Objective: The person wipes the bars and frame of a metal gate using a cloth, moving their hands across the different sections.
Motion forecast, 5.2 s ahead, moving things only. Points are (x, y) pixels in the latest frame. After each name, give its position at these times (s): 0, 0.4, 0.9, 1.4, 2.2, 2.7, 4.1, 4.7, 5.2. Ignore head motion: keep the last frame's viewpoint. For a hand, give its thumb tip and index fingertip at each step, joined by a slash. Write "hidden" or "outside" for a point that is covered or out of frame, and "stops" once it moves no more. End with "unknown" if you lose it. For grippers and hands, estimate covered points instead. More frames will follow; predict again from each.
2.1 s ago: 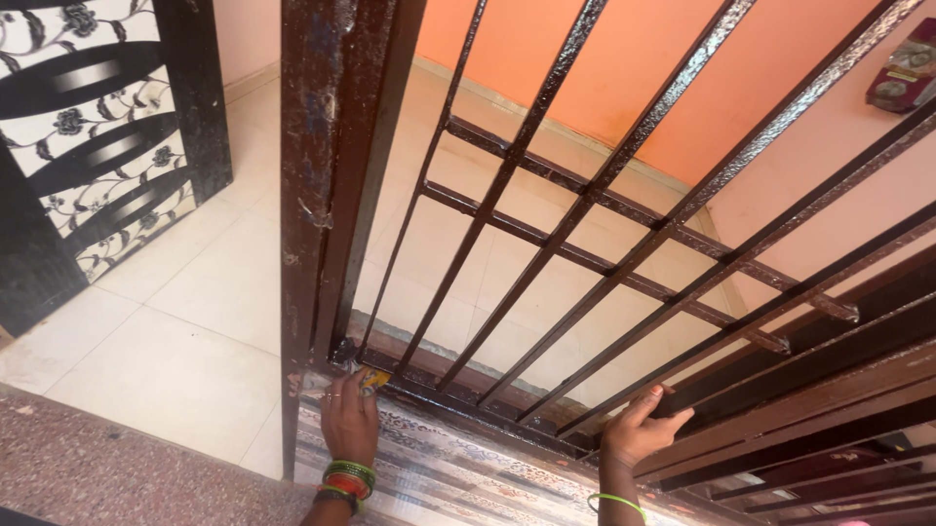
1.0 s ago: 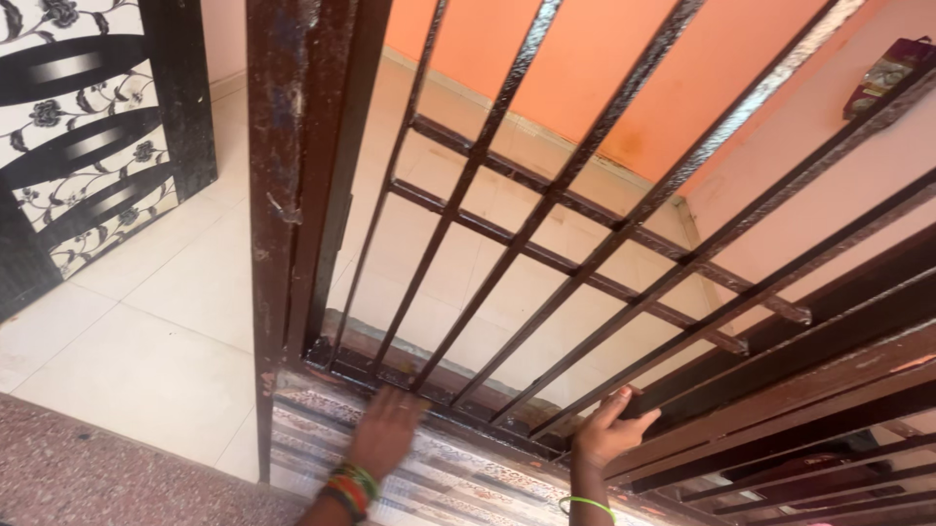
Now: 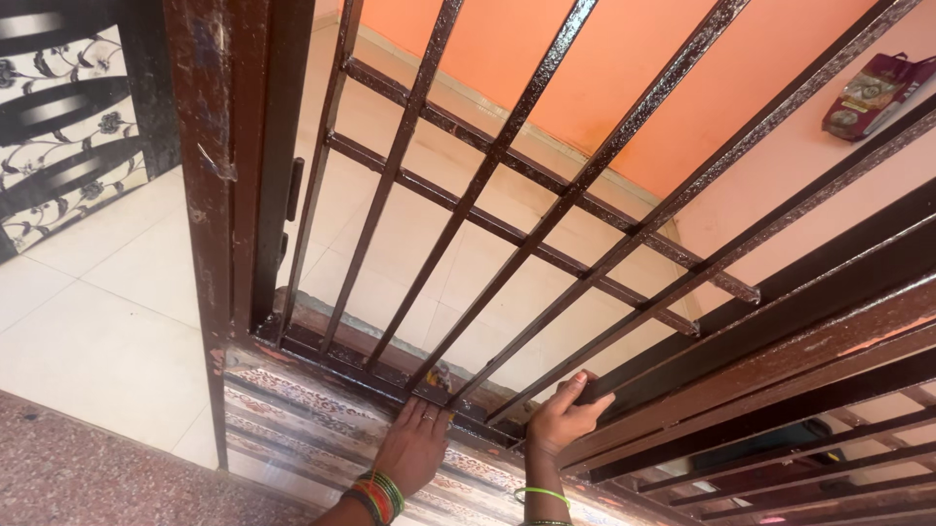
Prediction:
yellow patterned cloth: (436, 380) (477, 398) (497, 405) (425, 386) (316, 321) (411, 371) (406, 373) (309, 322) (343, 337)
left hand: (448, 439)/(440, 405) (474, 452)/(480, 426) (492, 453)/(498, 435) (415, 425)/(430, 404) (339, 367)/(320, 355) (433, 419)/(417, 398) (401, 419)/(415, 397) (325, 372)/(316, 353) (371, 389)/(346, 373)

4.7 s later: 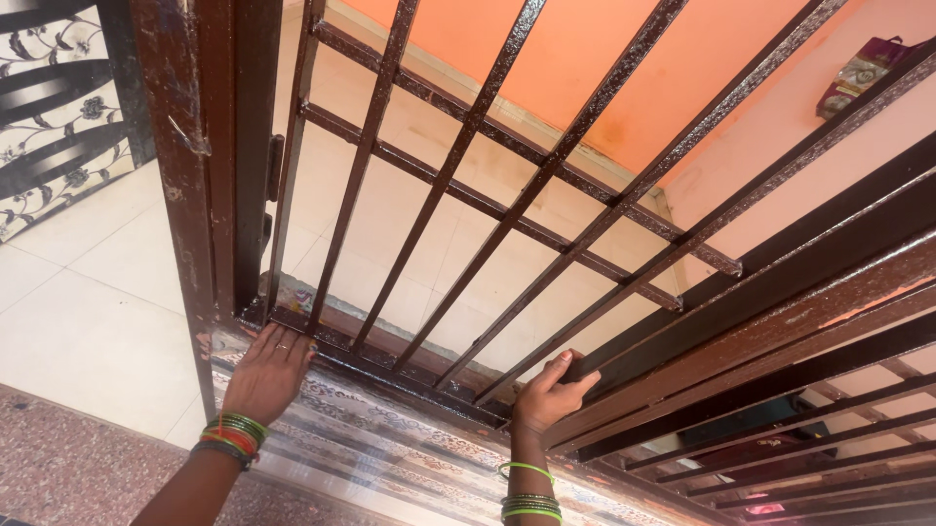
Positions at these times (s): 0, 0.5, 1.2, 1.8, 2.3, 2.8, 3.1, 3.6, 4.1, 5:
yellow patterned cloth: (295, 307) (331, 321) (471, 378) (461, 387) (364, 340) (330, 327) (396, 343) (412, 379) (485, 404) (523, 420)
left hand: (313, 356)/(304, 337) (360, 373)/(335, 357) (481, 431)/(466, 414) (447, 417)/(461, 401) (360, 387)/(367, 366) (346, 371)/(332, 347) (402, 392)/(397, 364) (407, 404)/(414, 399) (381, 384)/(358, 392) (376, 385)/(366, 367)
right hand: (569, 351)/(570, 356) (565, 350)/(568, 354) (567, 349)/(569, 353) (569, 349)/(571, 353) (571, 354)/(574, 359) (517, 402)/(554, 400) (416, 439)/(425, 420) (413, 402)/(419, 383) (478, 429)/(485, 426) (507, 425)/(506, 430)

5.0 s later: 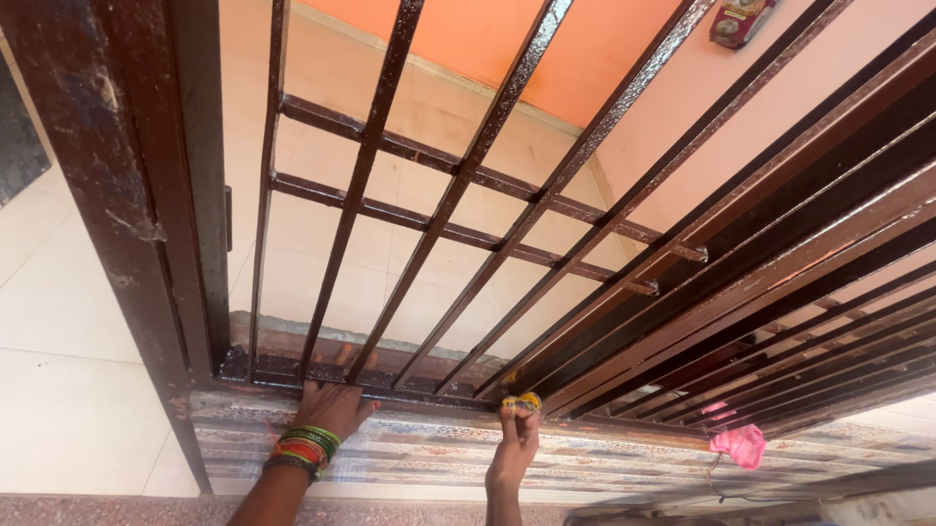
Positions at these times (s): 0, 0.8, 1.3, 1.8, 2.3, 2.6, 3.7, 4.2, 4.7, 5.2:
yellow patterned cloth: (522, 400) (669, 302) (631, 318) (534, 380) (511, 391) (507, 391) (495, 382) (559, 347) (552, 317) (486, 377)
left hand: (377, 405)/(361, 388) (376, 408)/(368, 358) (376, 410)/(367, 354) (377, 410)/(369, 357) (377, 412)/(366, 369) (377, 413)/(369, 357) (375, 413)/(366, 366) (374, 414)/(365, 362) (375, 414)/(365, 379) (374, 413)/(369, 359)
right hand: (508, 408)/(509, 414) (636, 304)/(655, 306) (625, 323)/(624, 315) (534, 388)/(531, 386) (497, 406)/(499, 401) (507, 390)/(505, 380) (492, 393)/(488, 382) (543, 350)/(580, 330) (562, 320)/(560, 316) (491, 387)/(491, 380)

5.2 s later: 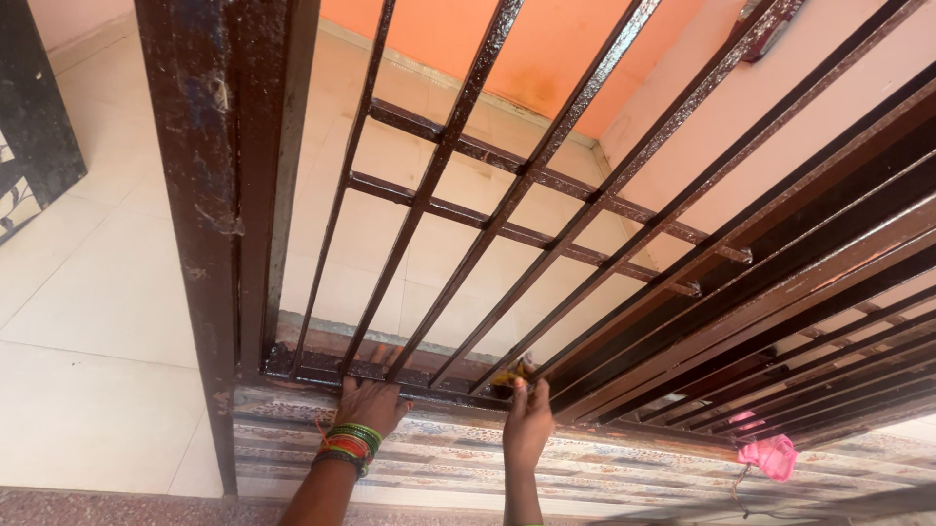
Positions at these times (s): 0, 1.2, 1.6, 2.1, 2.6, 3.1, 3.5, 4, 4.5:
yellow patterned cloth: (516, 374) (601, 349) (524, 412) (696, 348) (674, 313) (590, 350) (535, 429) (721, 294) (696, 315)
left hand: (409, 407)/(404, 355) (414, 405)/(401, 383) (412, 403)/(407, 351) stops
right hand: (521, 384)/(521, 377) (630, 317)/(626, 315) (536, 406)/(531, 391) (726, 314)/(718, 293) (683, 304)/(689, 278) (593, 386)/(583, 341) (544, 412)/(529, 394) (689, 299)/(692, 269) (656, 310)/(664, 276)

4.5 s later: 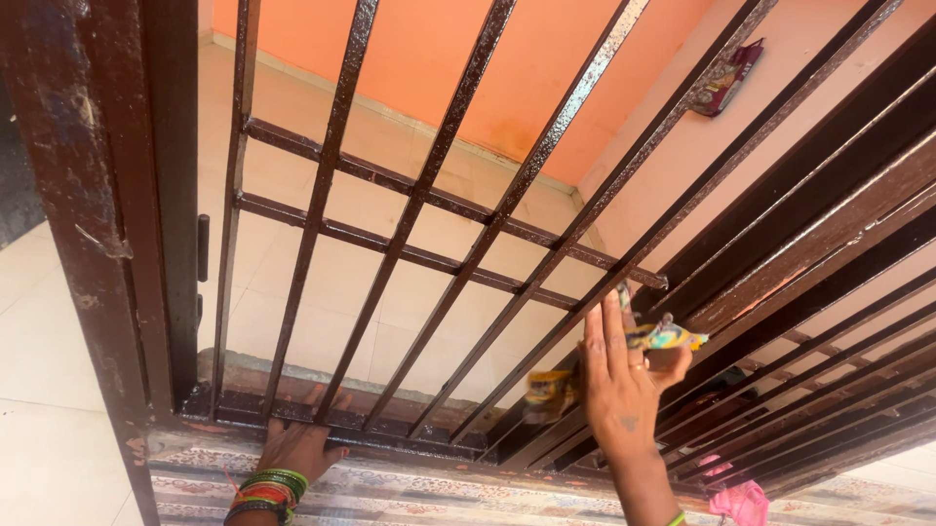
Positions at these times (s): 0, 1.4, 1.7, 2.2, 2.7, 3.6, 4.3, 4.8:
yellow patterned cloth: (629, 348) (567, 339) (573, 344) (480, 420) (565, 361) (447, 429) (580, 327) (600, 316)
right hand: (591, 343)/(596, 308) (577, 362)/(562, 335) (532, 401)/(530, 365) (525, 451)/(485, 433) (589, 357)/(577, 356) (477, 428)/(471, 419) (608, 305)/(616, 294) (586, 332)/(591, 290)

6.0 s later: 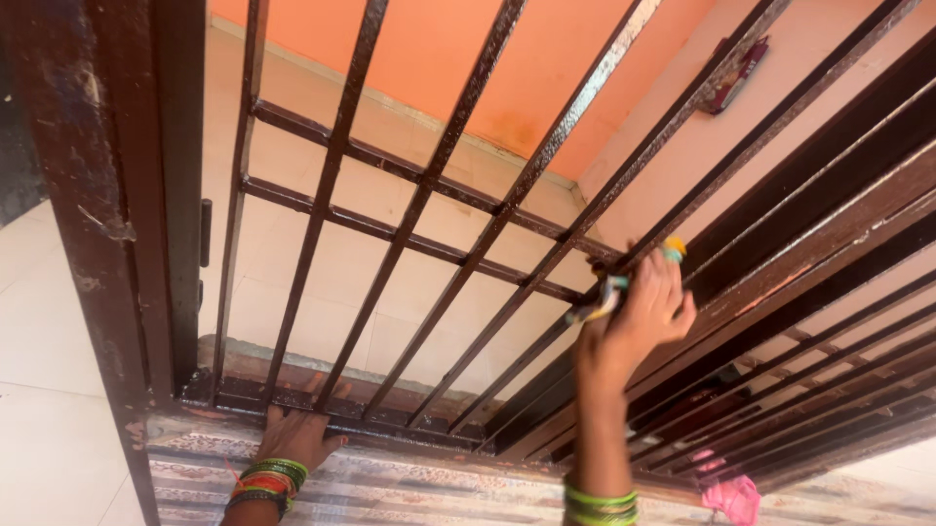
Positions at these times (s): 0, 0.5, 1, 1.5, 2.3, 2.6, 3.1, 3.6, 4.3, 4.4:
yellow patterned cloth: (626, 281) (597, 343) (658, 180) (587, 251) (568, 270) (568, 259) (566, 261) (561, 258) (569, 275) (567, 287)
left hand: (346, 441)/(344, 381) (346, 440)/(346, 379) (347, 441)/(344, 380) (342, 447)/(343, 383) (458, 406)/(463, 375) (588, 367)/(589, 347) (613, 343)/(608, 326) (617, 322)/(605, 305) (563, 371)/(561, 307) (538, 339)/(534, 286)
right hand: (620, 280)/(638, 255) (602, 330)/(626, 314) (610, 212)/(623, 198) (566, 296)/(570, 268) (540, 311)/(558, 271) (504, 328)/(523, 297) (518, 338)/(541, 324) (530, 318)/(552, 309) (529, 318)/(535, 303) (539, 318)/(547, 303)

